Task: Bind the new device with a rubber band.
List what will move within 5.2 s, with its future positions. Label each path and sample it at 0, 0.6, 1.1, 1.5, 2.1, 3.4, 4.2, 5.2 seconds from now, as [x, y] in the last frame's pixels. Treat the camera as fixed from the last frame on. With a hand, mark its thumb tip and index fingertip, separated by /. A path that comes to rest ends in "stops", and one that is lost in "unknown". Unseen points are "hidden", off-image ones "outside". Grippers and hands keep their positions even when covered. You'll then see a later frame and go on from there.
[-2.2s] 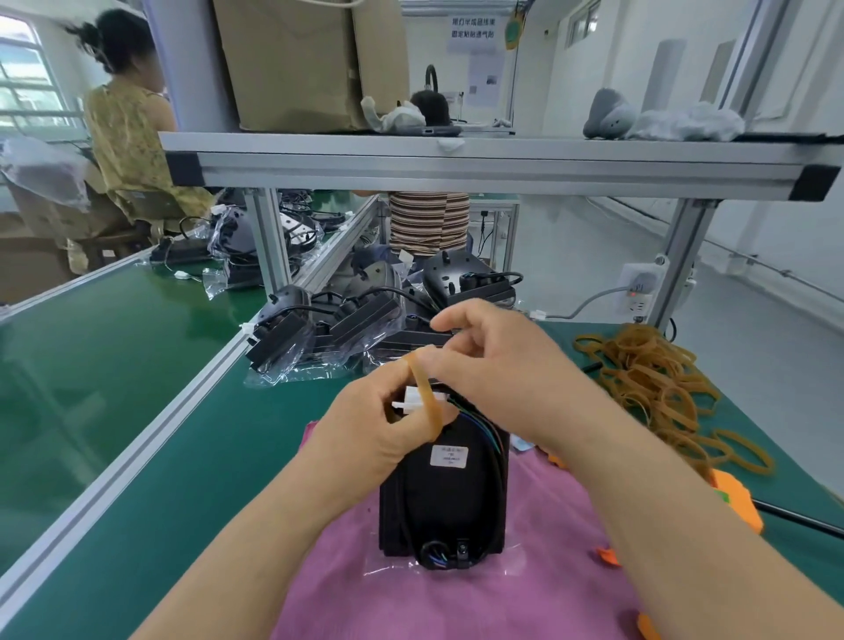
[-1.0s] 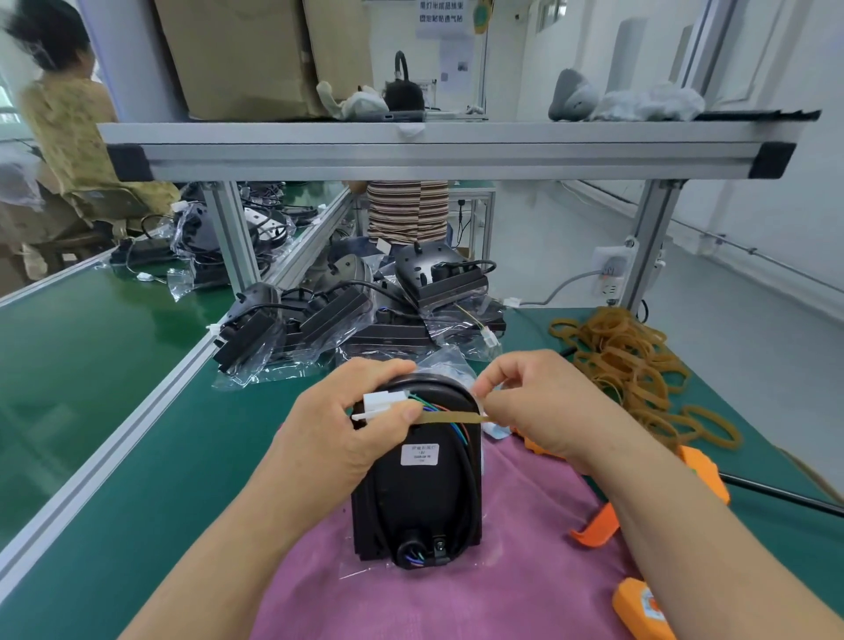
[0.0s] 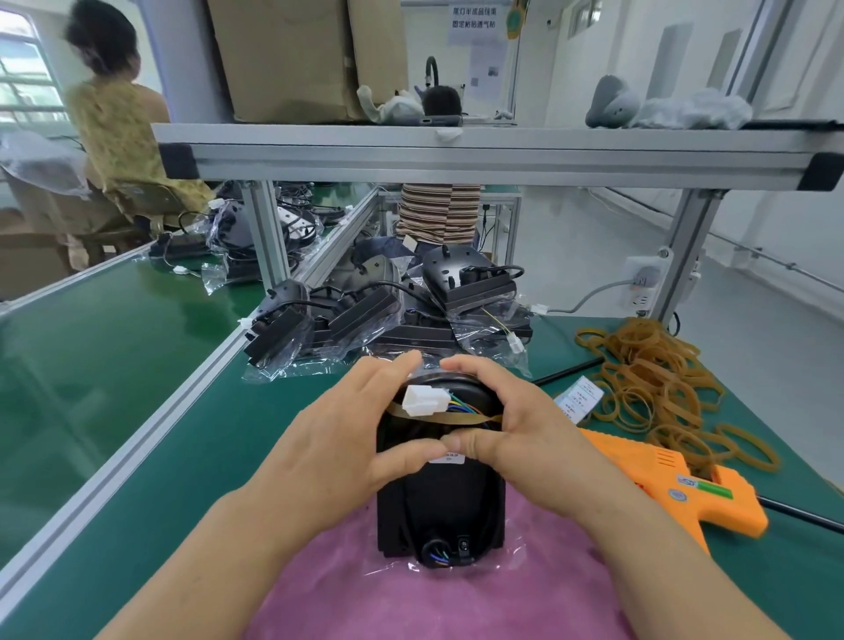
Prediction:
black and red tail light with white label: [442, 475] [437, 471] [437, 471] [436, 467] [445, 449] [423, 529] stops
tan rubber band: [455, 418] [424, 425] [430, 424] [433, 421] [446, 374] [427, 593] [446, 591] [446, 591]
strip of white labels on blue backing: hidden hidden hidden hidden hidden [490, 414] [482, 396] [482, 396]
left hand: [444, 449]/[422, 349] [398, 469]/[382, 393] [405, 459]/[406, 387] [399, 446]/[407, 380] [340, 436]/[348, 360] [404, 455]/[383, 512] [374, 395]/[388, 402] [332, 360]/[365, 373]
right hand: [440, 442]/[435, 364] [443, 441]/[432, 372] [441, 443]/[429, 371] [439, 438]/[429, 370] [450, 393]/[449, 350] [530, 388]/[523, 391] [627, 385]/[634, 402] [447, 404]/[476, 428]

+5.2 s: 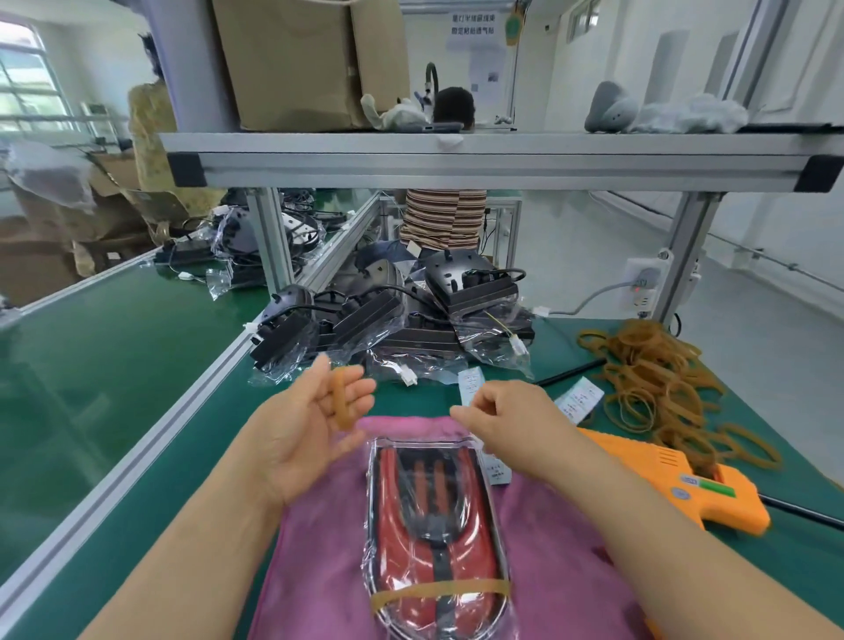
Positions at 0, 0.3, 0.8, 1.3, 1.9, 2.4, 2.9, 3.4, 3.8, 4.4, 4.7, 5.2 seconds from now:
black and red tail light with white label: [435, 538] [435, 539] [427, 522] [421, 499] [428, 511] [433, 511] [443, 505] [443, 504] [461, 505] [443, 500] [442, 501] [453, 516]
tan rubber band: [439, 589] [441, 588] [441, 621] [445, 592] [451, 599] [453, 601] [456, 599] [462, 595] [468, 597] [461, 595] [461, 596] [463, 608]
tan rubber band: [342, 399] [346, 466] [341, 446] [332, 415] [375, 421] [371, 457] [423, 444] [467, 463] [486, 469] [456, 456] [460, 461] [436, 495]
left hand: [338, 362]/[371, 375] [329, 481]/[363, 461] [345, 421]/[359, 462] [379, 428]/[392, 375] [405, 459]/[414, 400] [412, 471]/[419, 431] [419, 462]/[454, 411] [406, 468]/[437, 408] [429, 463]/[462, 413] [410, 460]/[434, 408] [415, 461]/[441, 410] [441, 472]/[466, 501]
right hand: [451, 405]/[480, 428] [448, 441]/[474, 475] [436, 439]/[448, 428] [431, 432]/[437, 402] [389, 407]/[395, 402] [368, 424]/[366, 431] [412, 378]/[455, 411] [538, 412]/[538, 441] [551, 409]/[541, 448] [505, 457]/[513, 439] [489, 448]/[518, 401] [434, 450]/[476, 436]

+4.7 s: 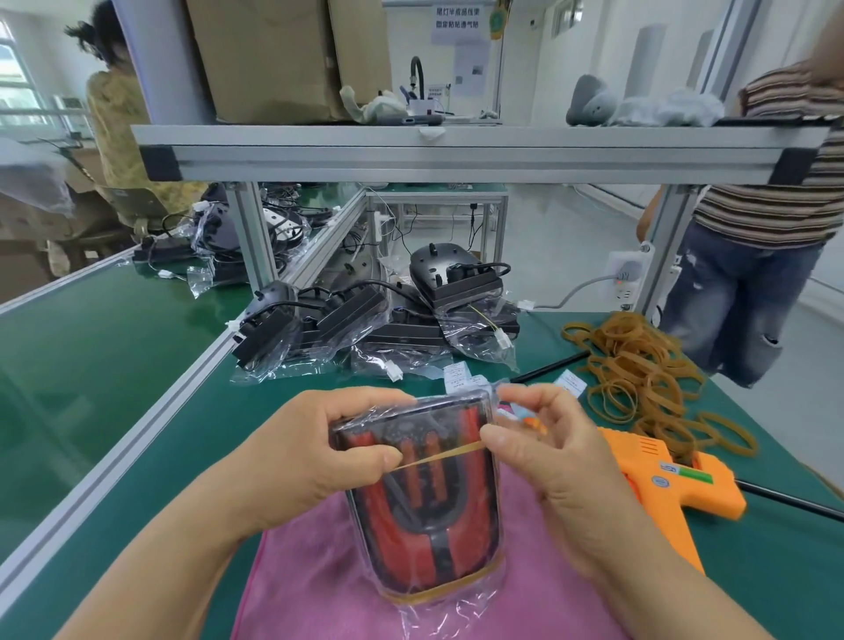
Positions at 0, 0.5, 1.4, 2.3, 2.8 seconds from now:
black and red tail light with white label: [422, 495] [433, 510] [455, 493] [419, 496] [394, 473]
tan rubber band: [443, 589] [445, 601] [446, 587] [406, 582] hidden
tan rubber band: [442, 455] [417, 490] [428, 467] [410, 482] hidden
left hand: [396, 456]/[423, 405] [424, 467]/[449, 494] [351, 415]/[385, 449] [368, 469]/[393, 402] [375, 517]/[368, 528]
right hand: [470, 441]/[500, 394] [413, 444]/[458, 430] [444, 432]/[447, 421] [418, 459]/[414, 385] [413, 473]/[397, 413]

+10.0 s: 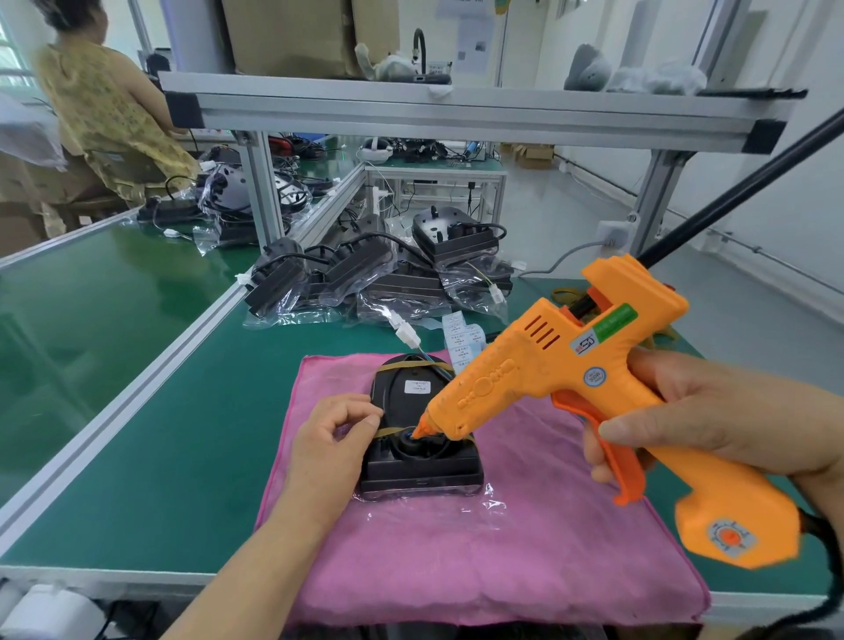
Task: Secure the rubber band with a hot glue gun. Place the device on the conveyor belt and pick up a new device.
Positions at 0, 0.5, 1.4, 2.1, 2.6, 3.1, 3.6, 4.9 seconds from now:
black and red tail light with white label: [418, 426] [418, 426] [418, 431] [331, 352] outside outside [1, 410] outside
tan rubber band: [414, 364] [414, 364] [415, 366] [308, 279] outside outside outside outside
tan rubber band: [398, 430] [398, 430] [418, 439] [355, 363] [18, 349] outside [26, 392] hidden
orange hot glue gun: [591, 372] [638, 378] [601, 384] stops
left hand: [372, 421]/[385, 415] [371, 424]/[384, 423] [363, 400]/[369, 409] [287, 331]/[267, 327] outside outside outside [261, 264]/[267, 280]
right hand: [595, 431]/[562, 395] [624, 362]/[605, 374] [457, 405]/[466, 427] [351, 320]/[352, 327] [20, 352]/[14, 327] [13, 389]/[0, 386] [40, 397]/[28, 383] [279, 259]/[284, 263]

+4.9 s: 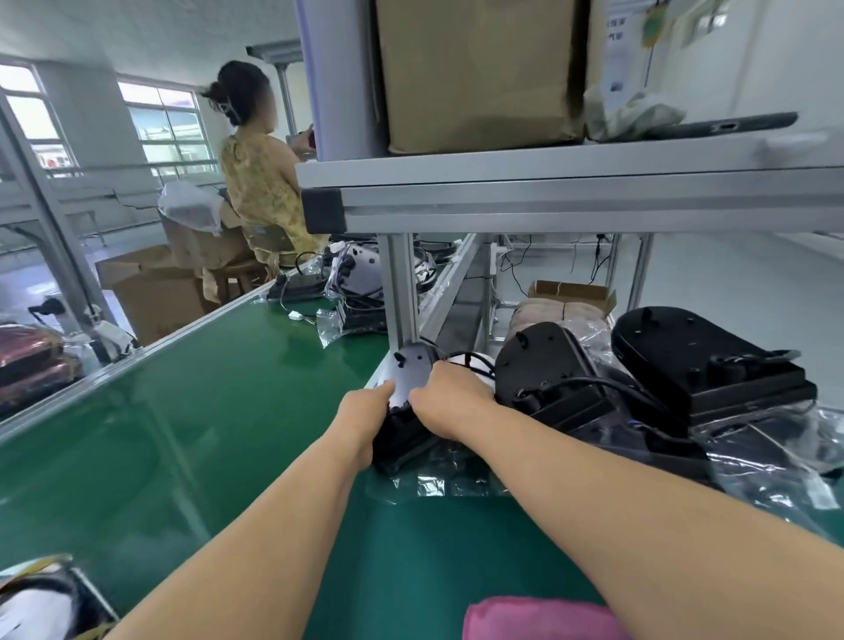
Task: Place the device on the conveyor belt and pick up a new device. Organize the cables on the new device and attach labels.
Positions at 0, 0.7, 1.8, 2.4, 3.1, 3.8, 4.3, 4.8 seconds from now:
black tail light with cable: [409, 402] [379, 402] outside outside outside outside outside outside
black tail light in loose clear bag: [554, 380] [554, 380] [566, 403] outside stops
left hand: [396, 386]/[400, 403] [358, 356]/[353, 371] outside [497, 619]/[513, 639] outside outside outside/[680, 625] outside
right hand: [424, 393]/[430, 396] [412, 392]/[402, 373] [526, 452]/[498, 418] outside outside outside outside outside

